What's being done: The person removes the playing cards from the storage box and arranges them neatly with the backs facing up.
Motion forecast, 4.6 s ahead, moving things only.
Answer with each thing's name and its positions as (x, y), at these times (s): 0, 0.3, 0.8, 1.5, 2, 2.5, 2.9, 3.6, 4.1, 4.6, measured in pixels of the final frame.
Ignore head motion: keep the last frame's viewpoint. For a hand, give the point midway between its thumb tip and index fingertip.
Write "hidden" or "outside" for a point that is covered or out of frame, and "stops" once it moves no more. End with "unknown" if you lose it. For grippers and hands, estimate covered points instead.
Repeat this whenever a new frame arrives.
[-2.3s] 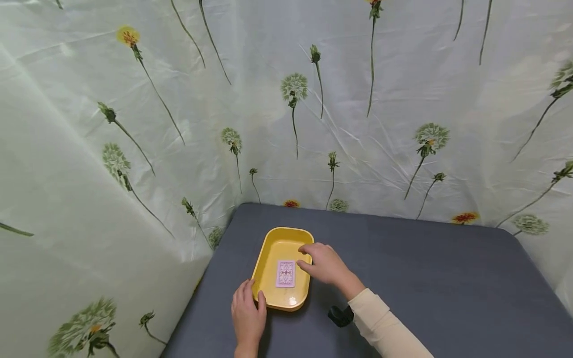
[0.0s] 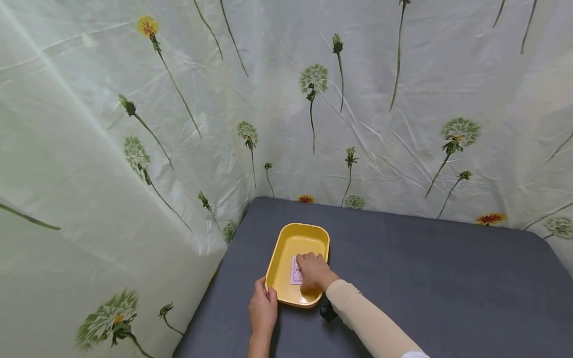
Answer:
pink-backed playing card: (298, 271) (299, 272) (298, 274) (298, 268) (307, 254) (322, 248) (329, 248) (340, 252) (343, 264) (343, 268)
right hand: (297, 278) (295, 278) (294, 279) (293, 274) (300, 262) (316, 252) (323, 252) (335, 257) (337, 268) (338, 273)

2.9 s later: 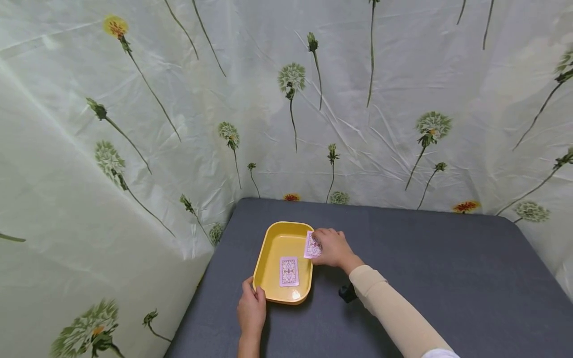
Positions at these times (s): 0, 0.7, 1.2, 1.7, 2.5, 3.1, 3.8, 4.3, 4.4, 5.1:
pink-backed playing card: (313, 245) (323, 248) (327, 259) (328, 263) stops
right hand: (308, 248) (320, 253) (323, 264) (324, 268) (326, 271) (322, 265) (315, 249) (305, 247) (301, 247) (288, 256)

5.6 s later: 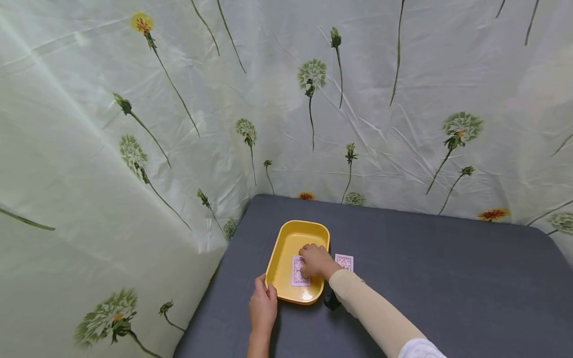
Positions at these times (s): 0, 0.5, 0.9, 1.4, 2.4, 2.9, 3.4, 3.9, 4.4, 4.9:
pink-backed playing card: (301, 271) (300, 271) (299, 271) (300, 273) (300, 271) (300, 267) (300, 262) (305, 258) (316, 255) (330, 256)
right hand: (298, 265) (294, 270) (293, 274) (296, 276) (299, 277) (298, 272) (296, 271) (297, 262) (310, 257) (324, 257)

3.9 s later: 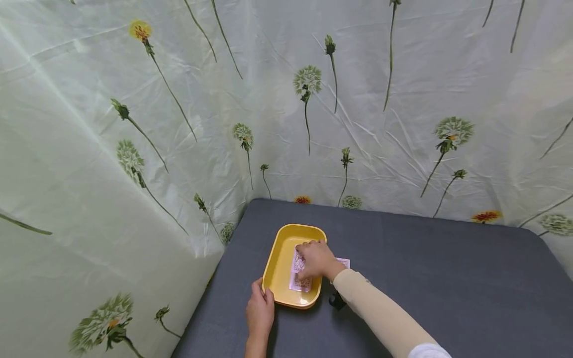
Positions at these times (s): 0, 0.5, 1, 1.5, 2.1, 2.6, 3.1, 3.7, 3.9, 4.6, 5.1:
pink-backed playing card: (302, 261) (312, 258) (326, 258) (338, 259) (355, 268) (362, 271) stops
right hand: (294, 265) (306, 260) (321, 260) (333, 260) (350, 272) (358, 277) (359, 278) (360, 278) (360, 279) (360, 274) (346, 258)

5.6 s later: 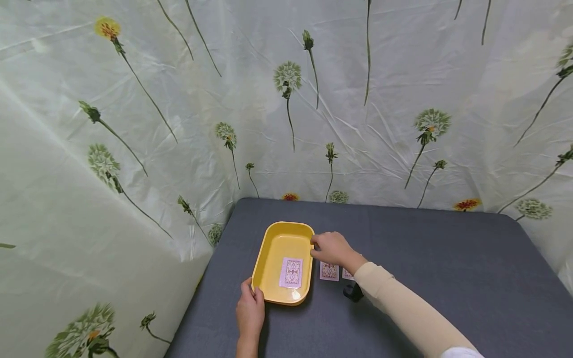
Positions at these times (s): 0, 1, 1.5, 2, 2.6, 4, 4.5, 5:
right hand: (309, 251) (286, 265) (285, 272) (279, 275) (279, 273) (279, 274) (280, 272) (287, 264)

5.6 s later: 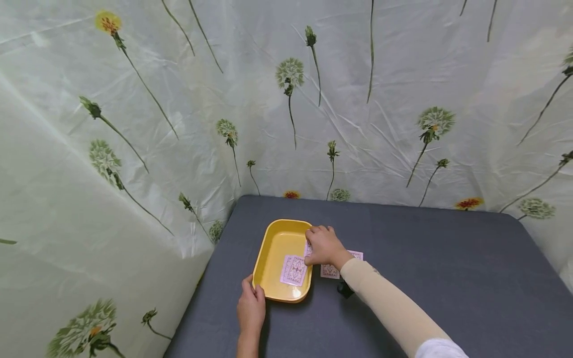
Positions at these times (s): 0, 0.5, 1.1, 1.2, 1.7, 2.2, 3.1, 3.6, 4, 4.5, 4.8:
pink-backed playing card: (310, 250) (322, 250) (335, 253) (337, 253) (348, 255) (362, 259) (374, 266) (374, 266) (378, 263) stops
right hand: (305, 254) (314, 254) (329, 258) (331, 258) (342, 261) (356, 266) (369, 272) (367, 274) (361, 261) (336, 251) (321, 249)

